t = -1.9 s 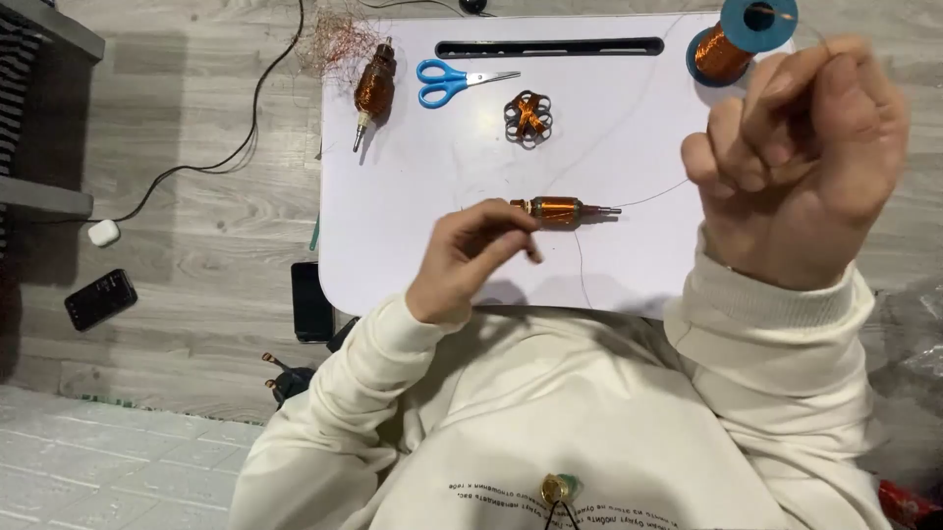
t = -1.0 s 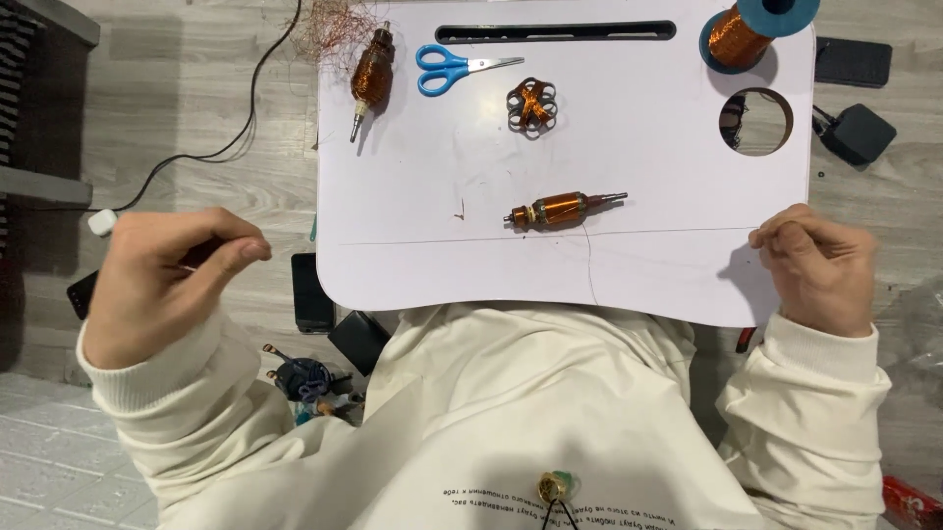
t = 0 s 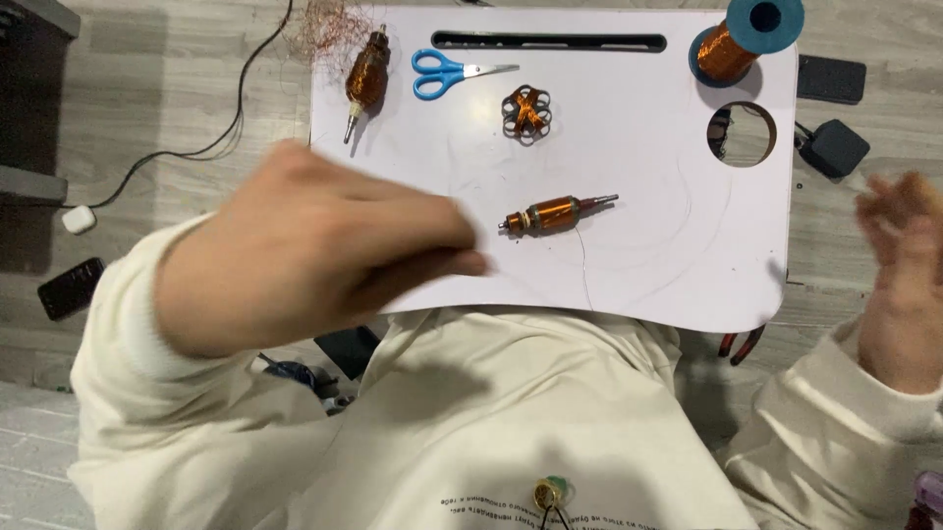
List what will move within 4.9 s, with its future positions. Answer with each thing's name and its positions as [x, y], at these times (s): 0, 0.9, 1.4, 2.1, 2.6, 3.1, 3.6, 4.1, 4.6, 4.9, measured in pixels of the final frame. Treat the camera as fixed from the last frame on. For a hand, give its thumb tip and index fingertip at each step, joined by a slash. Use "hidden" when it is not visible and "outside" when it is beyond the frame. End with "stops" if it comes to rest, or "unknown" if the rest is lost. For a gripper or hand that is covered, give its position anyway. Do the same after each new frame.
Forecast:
copper-wound motor armature: [551, 215] [552, 197] [556, 202] [551, 195] [553, 192] [556, 188] [552, 185] [542, 169] [510, 156] [450, 142]
thin copper wire strand: [648, 266] hidden hidden [681, 184] [660, 227] [637, 223] [621, 225] [613, 245] [578, 261] [580, 254]
left hand: [486, 271]/[454, 262] [540, 211]/[527, 187] [541, 218]/[537, 189] [547, 221]/[541, 181] [552, 213]/[545, 174] [557, 201]/[543, 180] [565, 173]/[543, 185] [546, 184]/[528, 168] [512, 168]/[508, 136] [463, 153]/[438, 106]

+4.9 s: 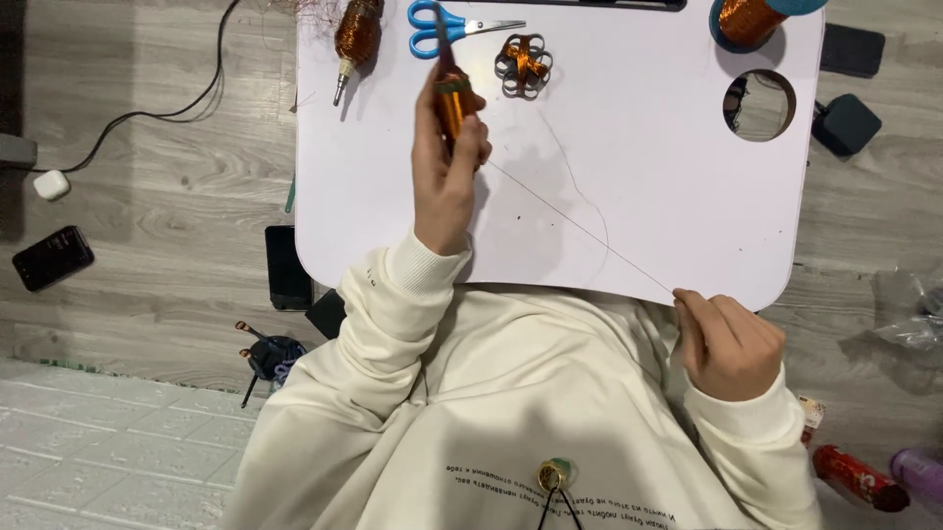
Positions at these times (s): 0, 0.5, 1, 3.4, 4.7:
copper-wound motor armature: [455, 106] [317, 82] [261, 82] [462, 156] [456, 157]
thin copper wire strand: [586, 231] [537, 210] [578, 204] hidden [524, 340]
left hand: [470, 119]/[442, 64] [320, 74]/[307, 44] [258, 83]/[245, 49] [436, 154]/[442, 127] [416, 162]/[420, 133]
right hand: [688, 295]/[682, 298] [713, 296]/[701, 292] [835, 276]/[829, 275] unknown

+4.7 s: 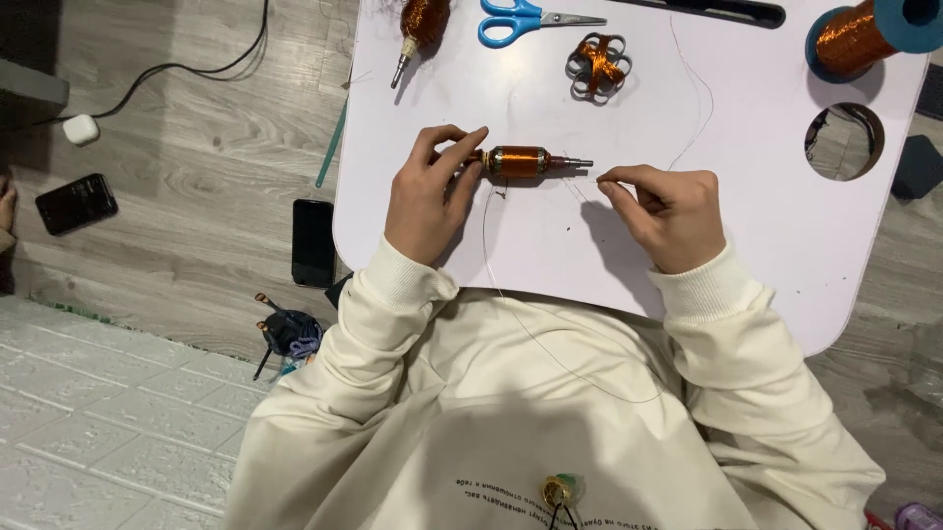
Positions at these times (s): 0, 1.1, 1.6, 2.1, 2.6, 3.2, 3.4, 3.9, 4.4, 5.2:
thin copper wire strand: [560, 358] [553, 358] [544, 359] [539, 353] [509, 257] [590, 210] [556, 278] [552, 276] [545, 245] [399, 165]
left hand: [473, 162]/[483, 131] [475, 166]/[491, 148] [485, 170]/[489, 155] [479, 168]/[477, 166] [337, 164]/[333, 159] [191, 203]/[191, 206] [202, 210]/[196, 207] [481, 187]/[470, 169] [444, 182]/[443, 186] [272, 175]/[272, 178]
right hand: [611, 182]/[609, 181] [562, 167]/[557, 165] [554, 166]/[553, 163] [560, 175]/[565, 153] [626, 184]/[628, 161] [660, 168]/[643, 148] [643, 193]/[622, 179] [579, 273]/[584, 256] [603, 196]/[602, 187] [565, 161]/[558, 151]

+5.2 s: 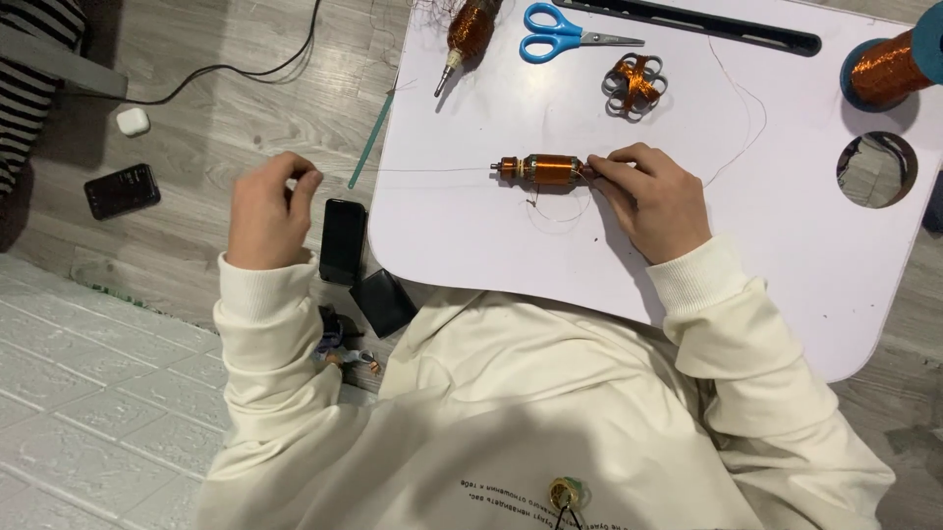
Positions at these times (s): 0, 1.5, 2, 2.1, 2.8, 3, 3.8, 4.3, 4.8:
thin copper wire strand: [435, 169] [405, 237] stops
left hand: [315, 173]/[315, 175] [540, 186]/[526, 176] [537, 180]/[527, 173] [537, 181]/[527, 174] [508, 177]/[501, 178] [503, 177]/[496, 179] [492, 187]/[489, 159] [545, 191]/[545, 173] [541, 187]/[540, 171]
right hand: [598, 173]/[591, 162] [608, 177]/[595, 164] [587, 173]/[575, 160] [589, 171]/[578, 160] [586, 179]/[582, 171] [585, 180]/[581, 171] [588, 181]/[584, 173] [588, 183]/[582, 171] [575, 187]/[566, 177]

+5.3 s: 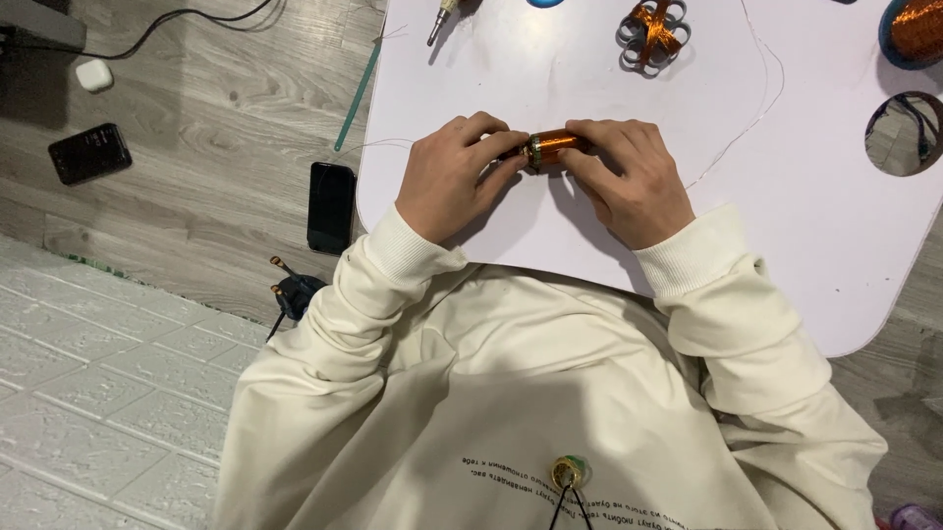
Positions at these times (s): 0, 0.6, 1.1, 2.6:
copper-wound motor armature: [554, 147] [555, 148] [553, 147] [622, 150]
thin copper wire strand: [386, 143] [373, 143] [372, 146] [463, 151]
left hand: [524, 156]/[523, 139] [510, 148]/[505, 147] [489, 147]/[494, 151] [297, 157]/[303, 152]
right hand: [570, 159]/[561, 154] [573, 159]/[560, 156] [575, 158]/[565, 159] [613, 168]/[618, 128]

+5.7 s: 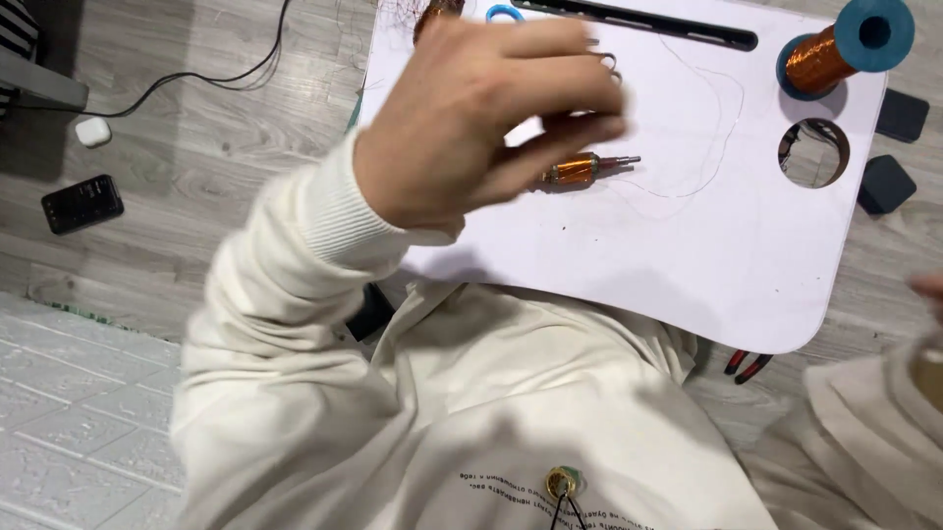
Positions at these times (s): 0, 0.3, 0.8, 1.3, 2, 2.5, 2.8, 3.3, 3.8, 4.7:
copper-wound motor armature: [572, 169] [572, 162] [576, 184] [576, 188] [577, 192] [576, 192] [577, 195] [574, 191] stops
thin copper wire strand: [678, 194] [683, 195] [663, 228] [636, 244] [631, 248] [620, 251] [597, 254] [584, 248] [595, 264] [393, 216]
left hand: [627, 117]/[606, 118] [556, 176]/[542, 149] [552, 196]/[558, 173] [547, 192]/[556, 180] [548, 195]/[556, 180] [548, 195]/[554, 181] [547, 202]/[554, 182] [517, 189]/[514, 185] [345, 162]/[350, 162] [167, 243]/[162, 241]
right hand: [896, 265]/[881, 255] [908, 334]/[899, 319] [767, 258]/[769, 256] [672, 202]/[681, 203] [662, 207]/[671, 207] [640, 201]/[645, 199] [607, 194]/[607, 192] [625, 205]/[628, 193] [733, 198]/[735, 191] [614, 192]/[617, 188]

